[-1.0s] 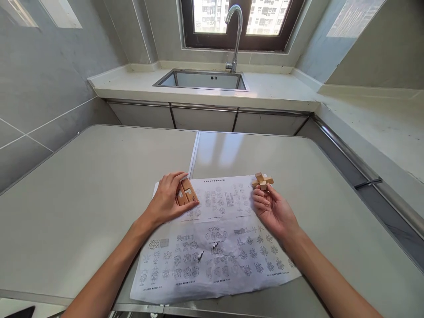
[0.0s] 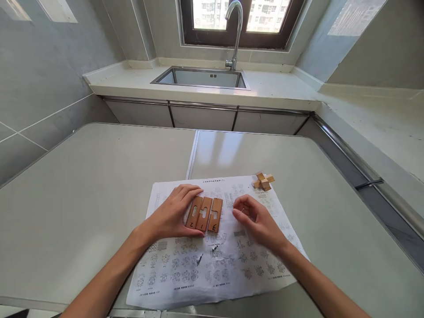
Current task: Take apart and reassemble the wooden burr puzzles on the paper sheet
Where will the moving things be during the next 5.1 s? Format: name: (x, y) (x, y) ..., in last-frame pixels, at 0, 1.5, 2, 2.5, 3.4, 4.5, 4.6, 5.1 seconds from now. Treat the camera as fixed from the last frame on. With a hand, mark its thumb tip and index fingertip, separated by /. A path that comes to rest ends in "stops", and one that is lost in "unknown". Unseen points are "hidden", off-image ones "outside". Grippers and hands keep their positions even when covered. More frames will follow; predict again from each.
flat wooden piece with closed slot: (194, 212) (196, 194) (197, 186) (208, 193) (212, 191) (223, 203) (224, 204) (225, 209)
flat notched wooden piece: (204, 214) (233, 206) (229, 211) (224, 203) (224, 207) (217, 202) stops
left hand: (204, 236)/(208, 194) (193, 196)/(199, 193) (197, 192)/(202, 192) (206, 203)/(212, 194) (204, 211)/(212, 188) (212, 221)/(228, 204) (212, 222)/(228, 208) (213, 226)/(228, 214)
right hand: (233, 209)/(235, 210) (229, 222)/(233, 192) (243, 200)/(234, 204) (232, 207)/(232, 210) (225, 212)/(229, 217) (220, 217)/(221, 226) (220, 218)/(221, 227) (221, 219)/(217, 223)

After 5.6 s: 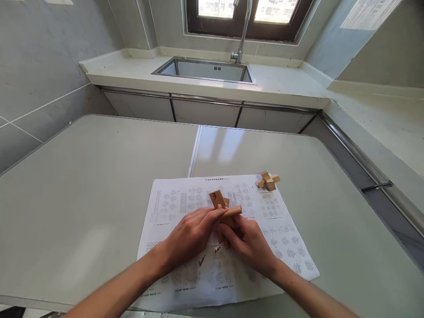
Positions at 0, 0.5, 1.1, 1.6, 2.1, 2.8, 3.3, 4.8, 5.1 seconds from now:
flat wooden piece with closed slot: (230, 213) (229, 211) (205, 190) (213, 205) (217, 220) (228, 223) (232, 228) (220, 226) (220, 226)
flat notched wooden piece: (221, 206) (221, 206) (205, 195) (211, 206) (218, 222) stops
flat notched wooden piece: hidden hidden (222, 217) (238, 205) (237, 215) (228, 227) (229, 233) (219, 221) (220, 222)
left hand: (218, 225)/(232, 211) (215, 222)/(228, 209) (201, 198)/(208, 192) (205, 200)/(218, 209) (210, 209)/(220, 226) (215, 216)/(225, 224) (214, 222)/(229, 224) (224, 254)/(220, 201) (222, 252)/(219, 197)
right hand: (221, 225)/(221, 230) (220, 227)/(221, 229) (221, 233)/(221, 202) (241, 222)/(240, 191) (243, 243)/(237, 201) (225, 253)/(230, 210) (227, 257)/(235, 218) (229, 240)/(232, 207) (231, 225)/(228, 226)

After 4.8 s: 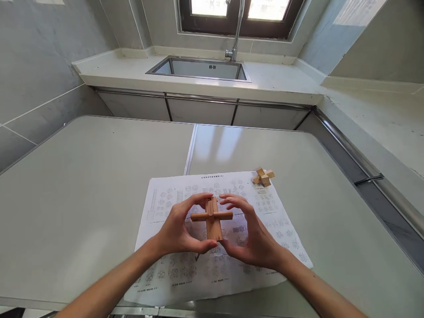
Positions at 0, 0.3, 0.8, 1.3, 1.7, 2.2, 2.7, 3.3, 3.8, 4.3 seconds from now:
flat wooden piece with closed slot: (213, 221) (214, 221) (246, 179) (253, 176) stops
flat notched wooden piece: (213, 219) (214, 218) (246, 179) (253, 177) stops
flat notched wooden piece: (212, 216) (213, 218) (246, 179) (250, 177) stops
left hand: (219, 248)/(214, 197) (217, 246)/(213, 194) (199, 194)/(200, 186) (204, 199)/(204, 202) stops
right hand: (223, 235)/(225, 202) (225, 221)/(223, 222) (243, 193)/(238, 190) (226, 211)/(225, 211) stops

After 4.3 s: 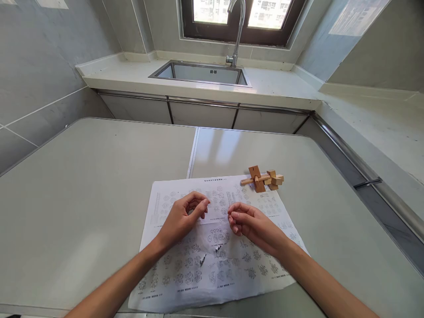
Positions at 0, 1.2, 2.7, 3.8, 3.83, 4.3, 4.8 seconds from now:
chunky light wooden burr puzzle: (274, 180) (274, 180) (293, 179) (221, 213) (221, 214) (216, 218) (217, 222)
left hand: (210, 201)/(208, 207) (210, 201)/(208, 207) (208, 204)/(208, 209) (222, 230)/(226, 212) (222, 231)/(226, 212) (225, 243)/(222, 202) (222, 238)/(226, 204)
right hand: (231, 214)/(230, 216) (240, 204)/(242, 211) (291, 184)/(289, 192) (235, 215)/(228, 212) (235, 216)/(227, 213) (224, 224)/(224, 218) (227, 225)/(226, 221)

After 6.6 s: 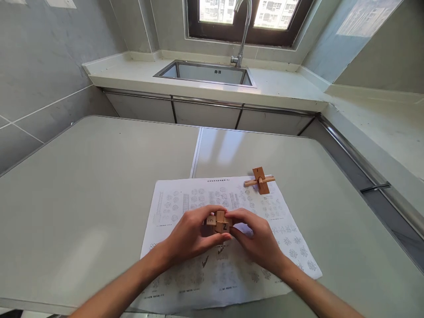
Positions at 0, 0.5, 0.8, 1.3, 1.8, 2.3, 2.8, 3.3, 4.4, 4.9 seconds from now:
left hand: (230, 239)/(227, 214) (233, 250)/(229, 213) (230, 242)/(225, 209) (230, 242)/(226, 208) (231, 246)/(229, 214) (230, 243)/(225, 212) (224, 235)/(221, 209) (218, 226)/(213, 201) (223, 234)/(222, 205) (224, 231)/(226, 214)
right hand: (229, 227)/(225, 220) (230, 223)/(227, 216) (231, 226)/(226, 209) (231, 221)/(227, 213) (236, 219)/(230, 225) (236, 217)/(232, 225) (239, 220)/(230, 225) (241, 208)/(239, 208) (231, 223)/(229, 216) (228, 238)/(219, 222)

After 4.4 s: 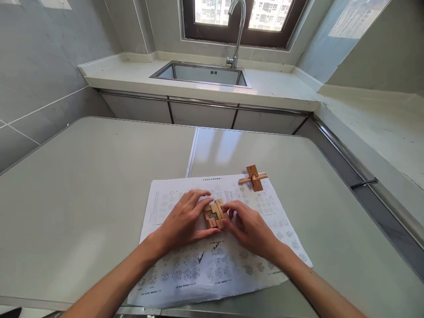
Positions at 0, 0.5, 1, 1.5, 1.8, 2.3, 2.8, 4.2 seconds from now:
chunky light wooden burr puzzle: (215, 214) (209, 219) (191, 195) (175, 186) (175, 186) (172, 190) (164, 187) (164, 187)
flat wooden piece with closed slot: (254, 178) (254, 178) (254, 178) (254, 178) (254, 178) (254, 178) (254, 175) (225, 205)
flat notched wooden piece: (254, 178) (254, 178) (254, 178) (254, 178) (254, 178) (254, 178) (254, 178) (223, 209)
flat notched wooden piece: (253, 178) (253, 178) (253, 178) (253, 178) (253, 178) (253, 178) (253, 177) (223, 208)
left hand: (217, 230)/(217, 203) (218, 228)/(220, 211) (198, 197)/(199, 195) (184, 187)/(183, 184) (182, 188)/(184, 185) (182, 189)/(179, 192) (195, 198)/(192, 203) (219, 215)/(223, 222)
right hand: (225, 219)/(223, 213) (222, 234)/(213, 218) (226, 223)/(217, 214) (226, 223)/(218, 218) (226, 222)/(219, 219) (232, 205)/(228, 208) (256, 182)/(247, 189) (234, 217)/(232, 231)

